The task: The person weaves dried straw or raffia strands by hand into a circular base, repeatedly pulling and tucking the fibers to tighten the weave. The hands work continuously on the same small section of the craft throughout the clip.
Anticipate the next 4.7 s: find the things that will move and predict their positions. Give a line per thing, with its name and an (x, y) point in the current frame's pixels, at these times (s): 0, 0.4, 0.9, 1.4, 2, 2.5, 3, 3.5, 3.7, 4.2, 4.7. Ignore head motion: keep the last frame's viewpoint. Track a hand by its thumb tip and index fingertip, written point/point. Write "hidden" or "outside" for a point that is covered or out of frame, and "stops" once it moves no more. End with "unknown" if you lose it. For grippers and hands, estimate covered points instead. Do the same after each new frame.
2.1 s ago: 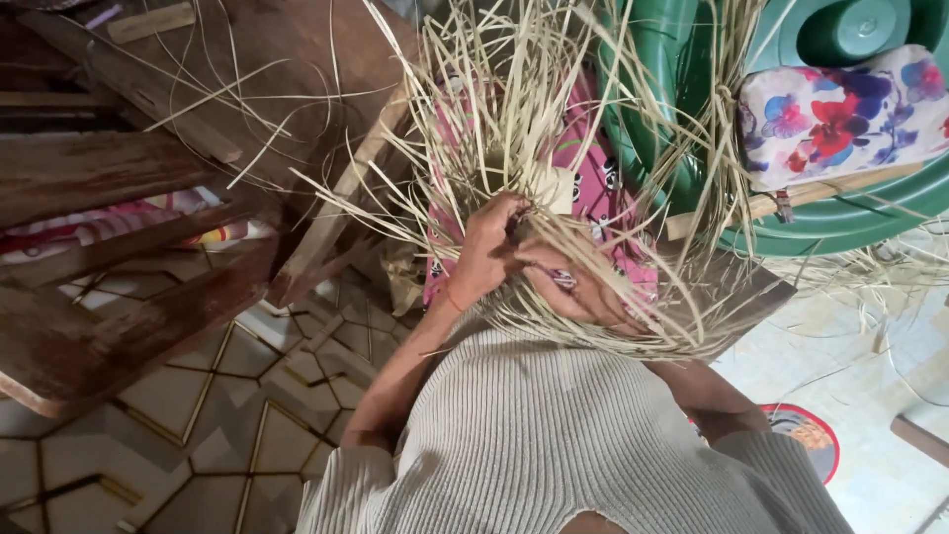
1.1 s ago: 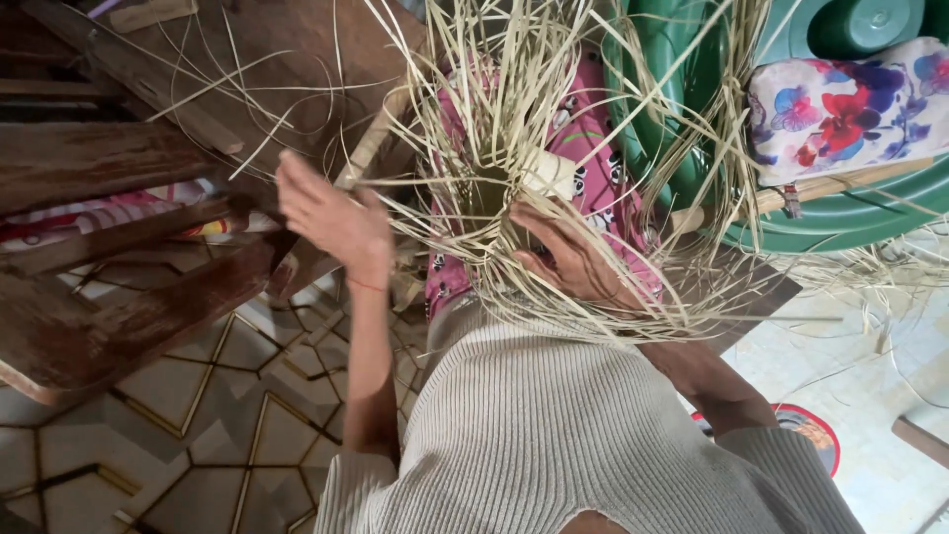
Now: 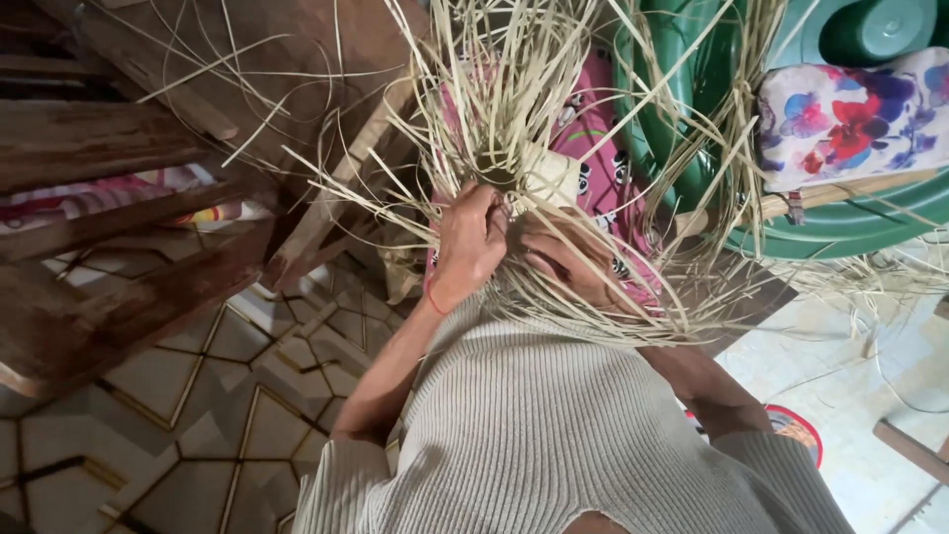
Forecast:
partly woven straw basket with loose strands: (522, 181) (522, 178) (529, 182) (531, 184) (526, 189) (520, 188) (529, 189) (535, 198) (532, 193) (513, 185) (520, 190)
left hand: (498, 217)/(499, 218) (505, 226)/(508, 221) (508, 222)/(515, 223) (518, 221)/(518, 223) (530, 236)/(523, 227) (526, 225)/(526, 216) (533, 219)/(531, 216) (546, 231)/(543, 227) (545, 236)/(535, 222) (533, 224)/(535, 221) (542, 227)/(538, 219)
right hand: (523, 261)/(518, 238) (521, 221)/(517, 203) (523, 241)/(517, 233) (537, 245)/(538, 236) (531, 221)/(532, 218) (541, 218)/(535, 202) (542, 245)/(540, 228) (559, 231)/(551, 229) (545, 236)/(550, 225) (550, 224)/(550, 211) (560, 234)/(561, 225)

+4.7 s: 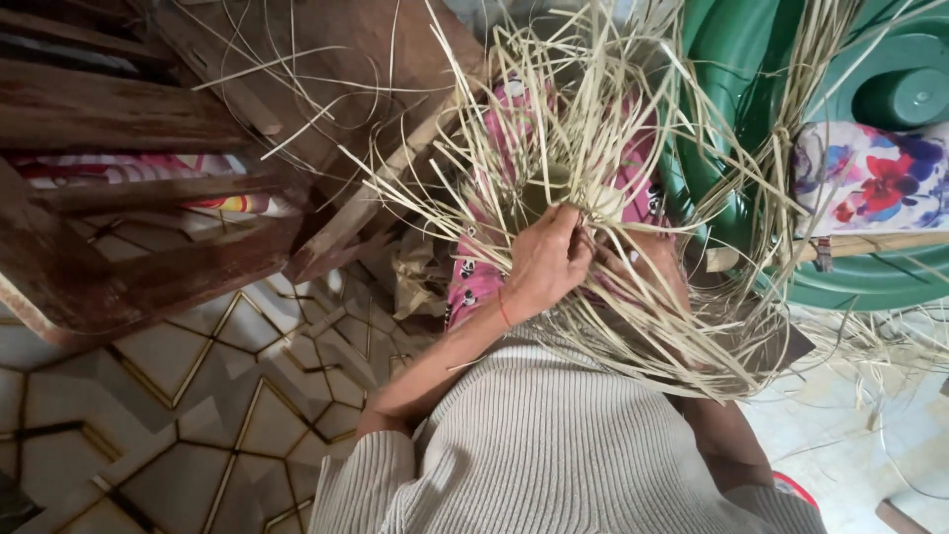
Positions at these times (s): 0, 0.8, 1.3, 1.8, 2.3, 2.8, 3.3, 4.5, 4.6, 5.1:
partly woven straw basket with loose strands: (566, 200) (569, 189) (574, 189) (583, 185) (588, 188) (589, 192) (592, 194) (589, 200) stops
left hand: (583, 240)/(579, 232) (583, 239)/(582, 225) (590, 235)/(595, 231) (592, 221)/(585, 223) (588, 226)/(584, 223) (589, 227)/(588, 228) (598, 228)/(593, 235) (511, 182)/(482, 162) (557, 217)/(547, 214) (558, 234)/(556, 240)
right hand: (603, 246)/(605, 238) (617, 216)/(610, 211) (606, 224)/(611, 214) (671, 231)/(671, 234) (653, 261)/(649, 258) (626, 239)/(628, 221) (619, 233)/(614, 240) (583, 261)/(583, 230) (584, 259)/(583, 233) (586, 270)/(582, 249)

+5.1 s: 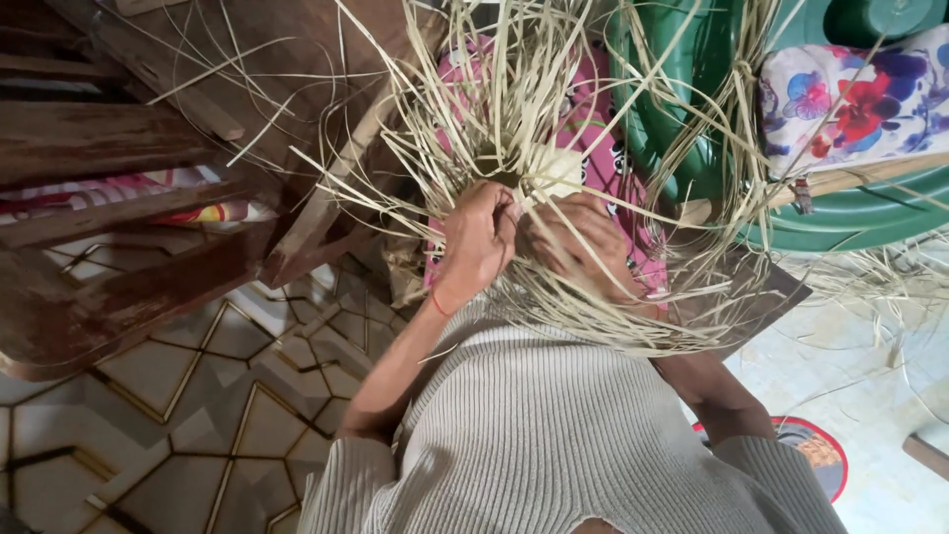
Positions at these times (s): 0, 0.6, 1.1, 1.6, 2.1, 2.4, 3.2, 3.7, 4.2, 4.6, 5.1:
partly woven straw basket with loose strands: (525, 172) (536, 169) (542, 171) (538, 172) (534, 179) (538, 176) (537, 173) (537, 173) (538, 179) (538, 177) (546, 193)
left hand: (510, 210)/(509, 216) (512, 223)/(522, 212) (521, 213)/(524, 216) (531, 208)/(529, 212) (526, 216)/(530, 222) (543, 225)/(539, 226) (540, 206)/(543, 211) (539, 210)/(540, 208) (545, 222)/(542, 216) (547, 236)/(544, 213) (546, 200)/(548, 204)
right hand: (531, 246)/(523, 225) (535, 227)/(525, 208) (546, 243)/(537, 231) (546, 244)/(542, 231) (546, 245)/(547, 240) (551, 212)/(549, 217) (564, 227)/(561, 217) (577, 216)/(575, 204) (566, 234)/(568, 236) (561, 204)/(555, 203) (656, 100)/(652, 85)

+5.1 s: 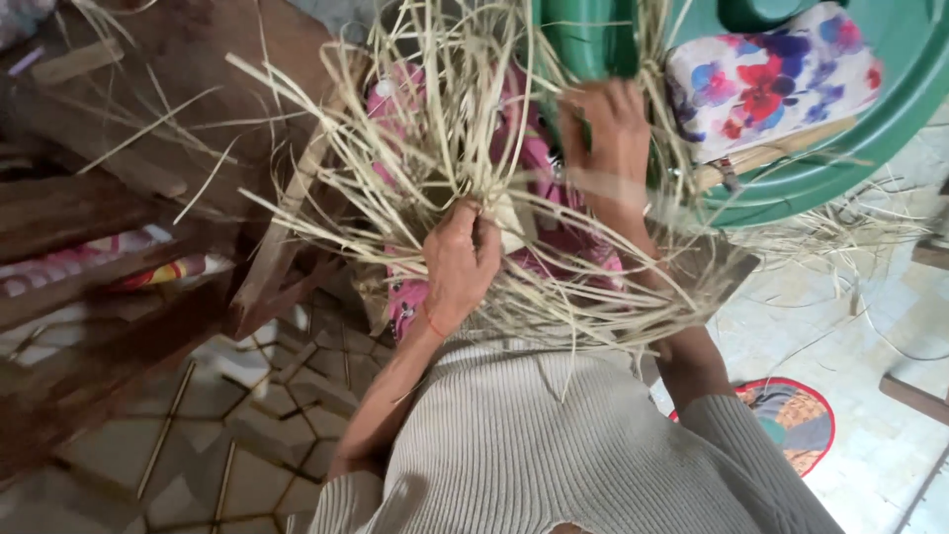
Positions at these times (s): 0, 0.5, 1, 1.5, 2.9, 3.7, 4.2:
partly woven straw basket with loose strands: (482, 211) (472, 189) (471, 191) (469, 189) (486, 201) (477, 200) (477, 189)
left hand: (483, 217)/(485, 221) (478, 228)/(487, 221) (480, 230)/(480, 229) (489, 235)/(483, 239) (470, 226)/(472, 221) (469, 219)/(481, 206) (466, 213)/(464, 205)
right hand: (569, 109)/(561, 96) (499, 222)/(500, 219) (508, 243)/(510, 244) (510, 229)/(505, 229) (780, 183)/(805, 156) (542, 218)/(536, 198) (480, 253)/(478, 232)

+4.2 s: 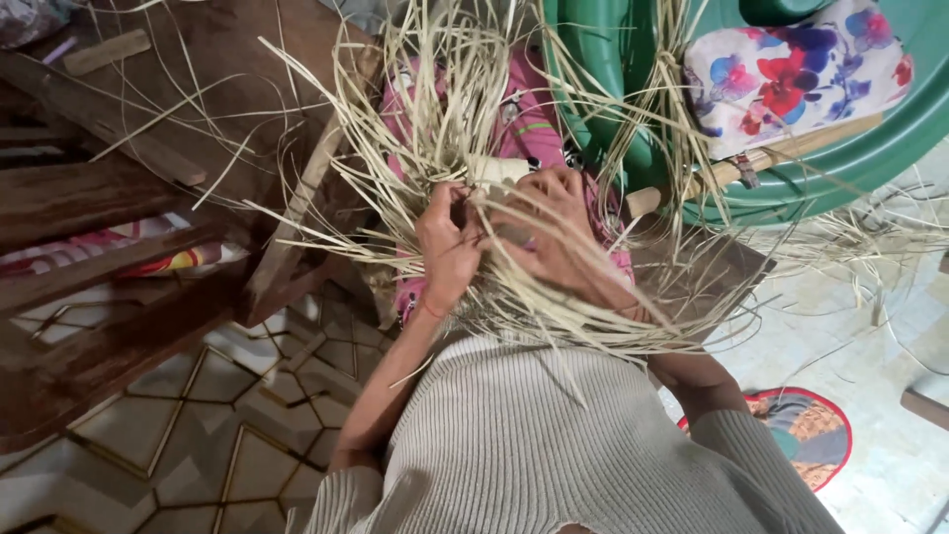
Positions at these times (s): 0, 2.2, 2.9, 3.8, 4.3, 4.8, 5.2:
partly woven straw basket with loose strands: (486, 181) (413, 120) (498, 200) (509, 195) (512, 189) (517, 192) (503, 180)
left hand: (475, 206)/(474, 197) (280, 113)/(262, 68) (465, 204)/(464, 200) (479, 195)/(467, 230) (476, 187)/(476, 216) (491, 200)/(496, 217) (485, 192)/(491, 204)
right hand: (487, 244)/(486, 224) (636, 92)/(642, 58) (673, 241)/(659, 219) (656, 205)/(654, 173) (647, 361)/(641, 342) (507, 299)/(517, 256) (489, 235)/(498, 224)

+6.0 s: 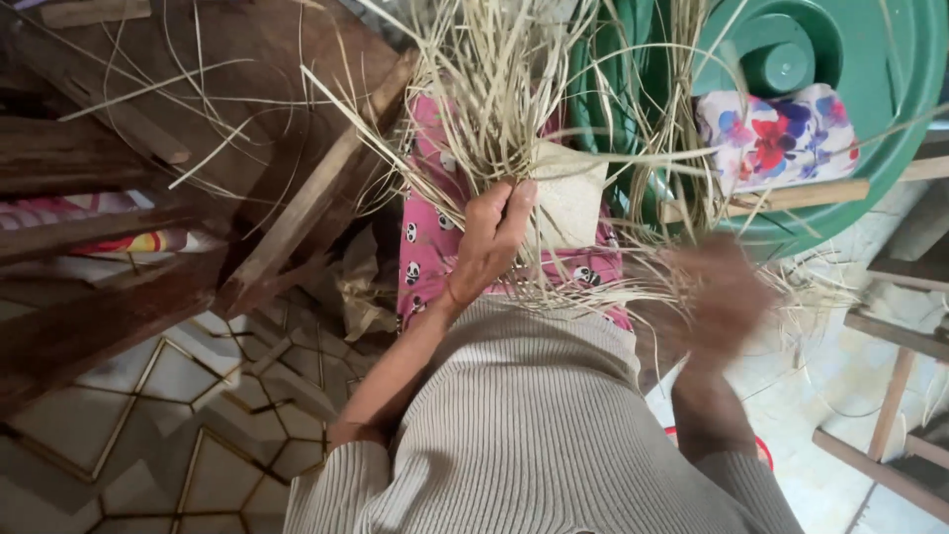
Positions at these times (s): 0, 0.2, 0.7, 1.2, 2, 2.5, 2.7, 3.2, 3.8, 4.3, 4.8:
partly woven straw basket with loose strands: (552, 190) (551, 181) (544, 183) (524, 193) (494, 191) (484, 190) (486, 188) (495, 186) (516, 181) (522, 183) (522, 188)
left hand: (532, 189)/(523, 222) (532, 187)/(523, 223) (520, 194)/(516, 211) (503, 181)/(494, 195) (465, 224)/(465, 221) (323, 252)/(323, 251) (396, 229)/(394, 216) (477, 220)/(482, 223) (483, 239)/(488, 234) (490, 229)/(497, 227) (499, 229)/(499, 229)
right hand: (628, 228)/(616, 216) (551, 222)/(534, 212) (554, 246)/(530, 249) (526, 245)/(523, 206) (487, 235)/(499, 171) (493, 226)/(508, 160) (495, 225)/(511, 158) (498, 232)/(513, 169) (517, 234)/(513, 228) (509, 242)/(504, 238) (510, 236)/(514, 229)

